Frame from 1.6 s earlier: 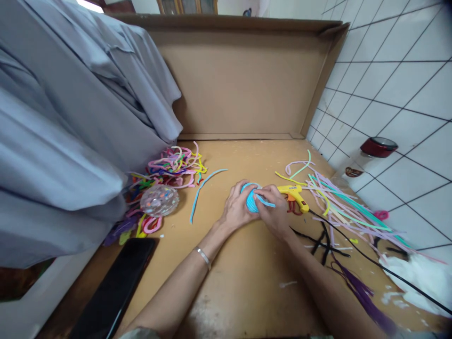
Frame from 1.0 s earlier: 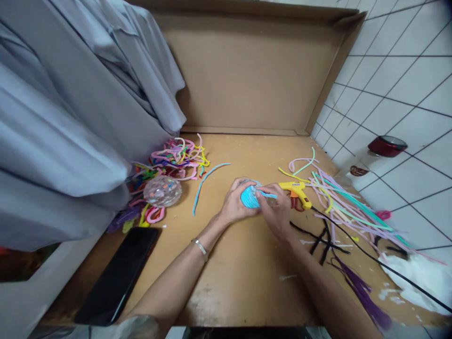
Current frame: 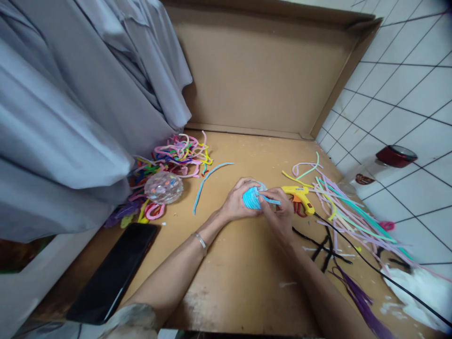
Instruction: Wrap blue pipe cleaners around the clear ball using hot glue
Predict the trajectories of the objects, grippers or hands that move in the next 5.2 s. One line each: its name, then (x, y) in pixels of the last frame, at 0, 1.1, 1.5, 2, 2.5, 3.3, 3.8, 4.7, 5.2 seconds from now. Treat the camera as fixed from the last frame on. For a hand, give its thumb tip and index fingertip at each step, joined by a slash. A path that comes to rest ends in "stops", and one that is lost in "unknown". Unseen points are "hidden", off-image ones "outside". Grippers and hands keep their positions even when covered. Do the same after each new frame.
left hand: (261, 212)/(261, 187) (262, 211)/(263, 189) (262, 212)/(261, 187) (262, 211)/(262, 186) (262, 212)/(263, 188) (262, 212)/(263, 189) (261, 210)/(261, 185) (258, 206)/(257, 183) (256, 200)/(251, 179)
right hand: (262, 199)/(258, 195) (264, 203)/(257, 193) (278, 203)/(271, 191) (266, 207)/(257, 200) (264, 208)/(256, 206) (262, 205)/(260, 212) (279, 183)/(275, 197) (269, 197)/(268, 196) (291, 196)/(306, 199)

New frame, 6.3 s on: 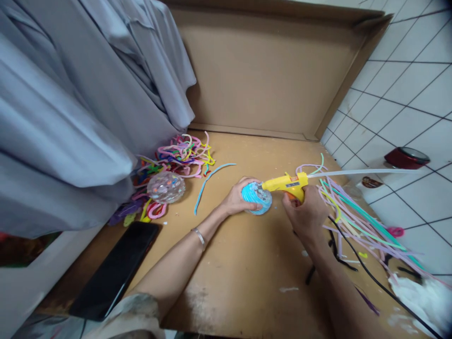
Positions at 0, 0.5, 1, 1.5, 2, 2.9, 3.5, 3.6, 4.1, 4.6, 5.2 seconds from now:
yellow hot glue gun: (288, 184) (288, 183) (287, 183) (287, 184) (286, 184) (286, 184) (286, 184) (288, 183) (300, 187) (289, 190) (300, 193)
right hand: (289, 193)/(295, 192) (288, 193)/(295, 191) (289, 194)/(294, 191) (292, 193)/(296, 192) (291, 193)/(295, 192) (292, 193)/(295, 192) (290, 193)/(295, 191) (290, 193)/(296, 191) (300, 193)/(307, 194) (284, 191)/(288, 183) (269, 195)/(262, 194)

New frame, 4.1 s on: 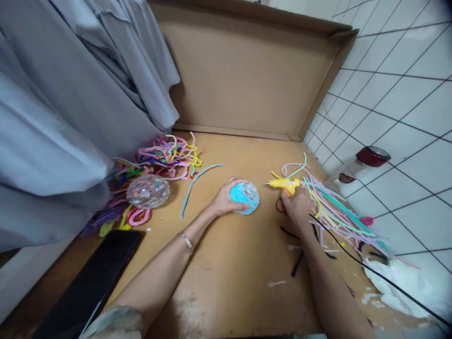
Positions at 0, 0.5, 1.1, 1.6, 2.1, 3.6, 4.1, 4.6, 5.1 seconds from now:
yellow hot glue gun: (285, 185) (275, 189) (284, 190) stops
right hand: (285, 190)/(291, 191) (269, 190)/(273, 182) (255, 194)/(248, 193) (256, 198)/(245, 194) stops

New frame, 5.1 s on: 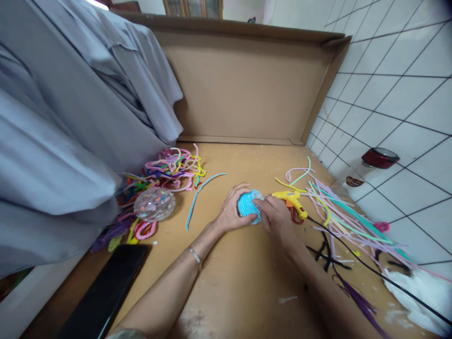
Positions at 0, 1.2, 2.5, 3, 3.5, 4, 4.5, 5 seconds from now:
yellow hot glue gun: (291, 200) (291, 200) (291, 200) (291, 200) (291, 200) (291, 200) (287, 196) (285, 186)
left hand: (256, 217)/(252, 192) (257, 218)/(256, 192) (258, 219)/(249, 188) (258, 219)/(250, 187) (258, 220)/(252, 188) (257, 218)/(251, 189) (258, 217)/(249, 187) (255, 213)/(243, 182)

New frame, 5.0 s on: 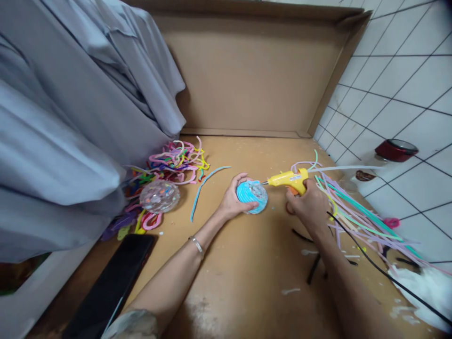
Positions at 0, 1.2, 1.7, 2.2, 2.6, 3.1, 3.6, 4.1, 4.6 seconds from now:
yellow hot glue gun: (290, 180) (280, 183) stops
right hand: (289, 188)/(299, 185) (283, 190)/(288, 188) (283, 191)/(288, 190) (284, 191)/(290, 193) stops

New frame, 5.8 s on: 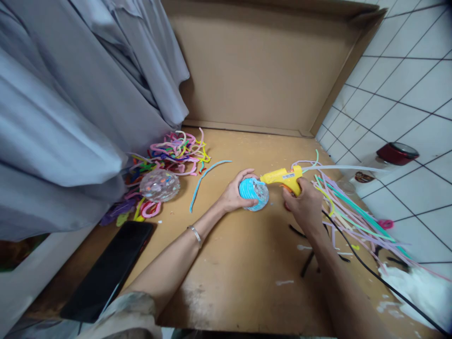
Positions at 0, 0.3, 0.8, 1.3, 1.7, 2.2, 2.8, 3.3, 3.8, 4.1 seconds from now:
yellow hot glue gun: (283, 177) (283, 177) (283, 177) (294, 175) (292, 187) (298, 192) stops
left hand: (258, 205)/(254, 171) (258, 205)/(254, 172) (258, 205)/(254, 171) (258, 204)/(253, 172) (257, 204)/(254, 177) (259, 206)/(259, 184) (259, 206)/(258, 184) (259, 207)/(258, 183) (258, 207)/(258, 186) (258, 207)/(258, 189)
right hand: (285, 187)/(292, 192) (285, 188)/(293, 193) (285, 188)/(293, 193) (290, 185)/(298, 189) (291, 193)/(303, 193) (264, 196)/(256, 190) (266, 196)/(256, 194) stops

